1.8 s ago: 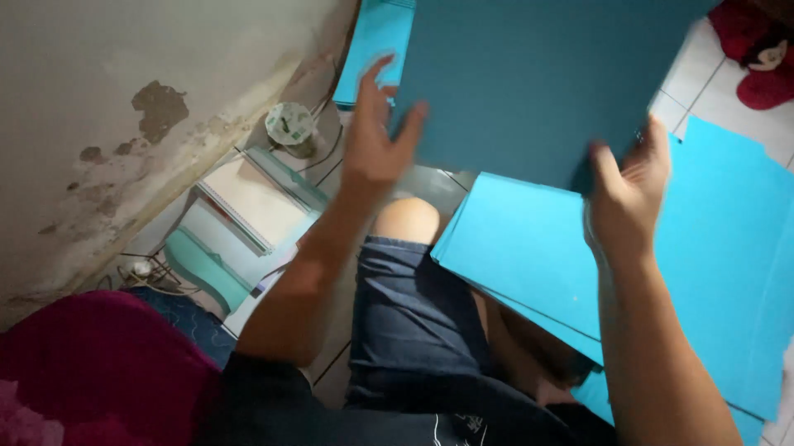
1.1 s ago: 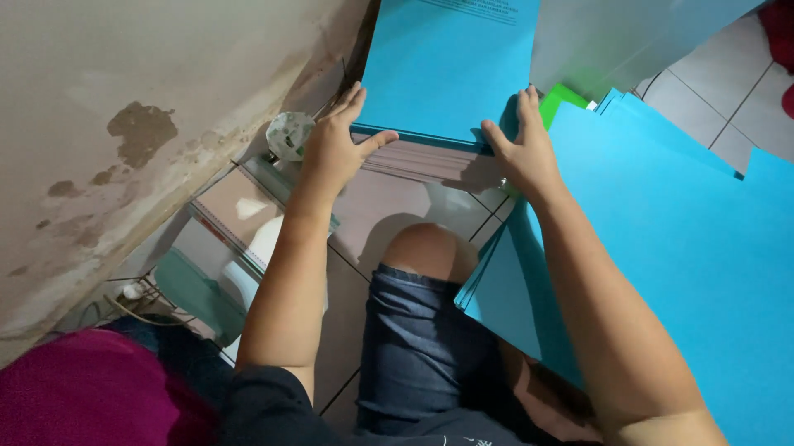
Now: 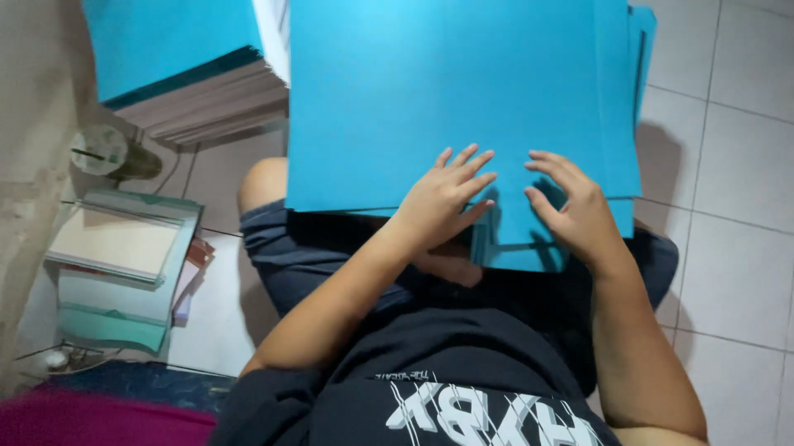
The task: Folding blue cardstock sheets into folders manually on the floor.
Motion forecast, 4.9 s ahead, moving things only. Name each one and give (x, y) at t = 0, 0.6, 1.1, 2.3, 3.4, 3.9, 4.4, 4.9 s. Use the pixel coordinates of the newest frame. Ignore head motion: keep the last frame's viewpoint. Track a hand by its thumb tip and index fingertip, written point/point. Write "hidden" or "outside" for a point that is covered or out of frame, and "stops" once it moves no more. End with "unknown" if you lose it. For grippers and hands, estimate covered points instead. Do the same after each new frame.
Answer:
blue cardstock folder sheet: (453, 87) (453, 87) (462, 101) (453, 100) (375, 96) stops
left hand: (488, 207)/(496, 176) (511, 252)/(514, 206) (498, 190)/(506, 166) (497, 200)/(500, 180) (405, 202)/(376, 186) (439, 208)/(454, 181) (481, 223)/(496, 200) (507, 200)/(507, 155)
right hand: (520, 198)/(518, 169) (534, 252)/(537, 201) (560, 198)/(573, 167) (506, 212)/(509, 168) (453, 203)/(438, 173) (560, 177)/(563, 153) (534, 205)/(548, 149) (509, 159)/(517, 119)

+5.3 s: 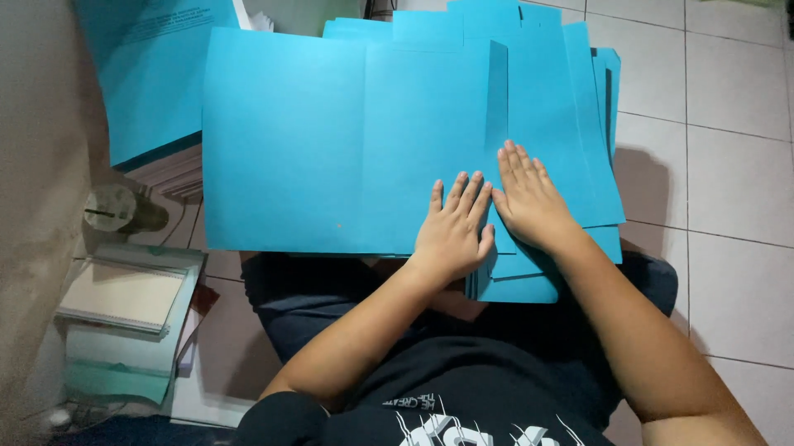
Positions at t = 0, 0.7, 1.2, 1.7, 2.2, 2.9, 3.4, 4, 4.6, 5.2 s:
blue cardstock folder sheet: (363, 146) (364, 147) (365, 147) (364, 145) (370, 167) (562, 216) (459, 156) (460, 152) (460, 154) (466, 154)
left hand: (491, 228)/(489, 185) (491, 227)/(487, 180) (490, 227)/(487, 183) (494, 228)/(487, 183) (485, 309)/(498, 262) (390, 264)/(389, 251) (381, 149)/(340, 111) (423, 162)/(405, 132) (435, 153)/(415, 111) (434, 146)/(392, 106)
right hand: (495, 191)/(501, 151) (488, 110)/(498, 73) (492, 157)/(498, 119) (485, 122)/(495, 84) (590, 182)/(581, 152) (625, 198)/(619, 187) (548, 148)/(564, 115) (447, 152)/(445, 118) (436, 123)/(441, 86) (518, 138)/(538, 98)

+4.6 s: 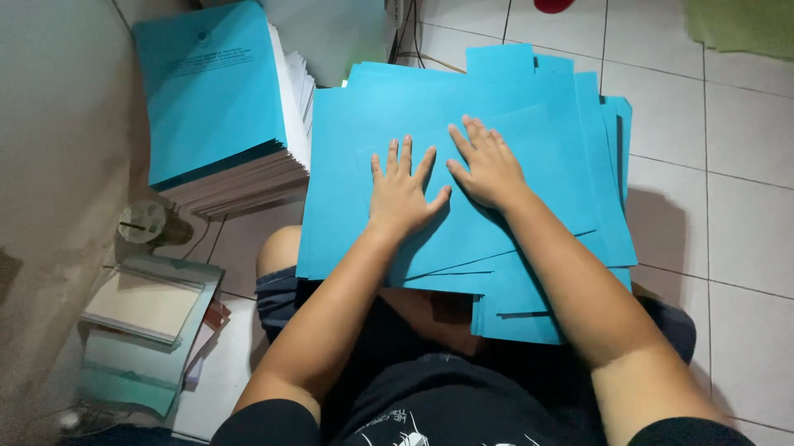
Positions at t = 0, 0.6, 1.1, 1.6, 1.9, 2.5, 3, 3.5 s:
blue cardstock folder sheet: (474, 192) (480, 193) (465, 194) (471, 193) (474, 197) (472, 193) (471, 190) (511, 221)
left hand: (449, 191)/(432, 151) (449, 184)/(411, 145) (433, 182)/(404, 144) (486, 254)/(477, 206) (445, 212)/(420, 178) (428, 184)/(404, 147) (438, 196)/(417, 162) (419, 303)/(438, 272)
right hand: (452, 162)/(458, 128) (532, 180)/(552, 143) (471, 145)/(481, 112) (529, 178)/(555, 147) (528, 182)/(553, 149) (489, 148)/(497, 116) (552, 217)/(580, 190) (627, 201)/(613, 191)

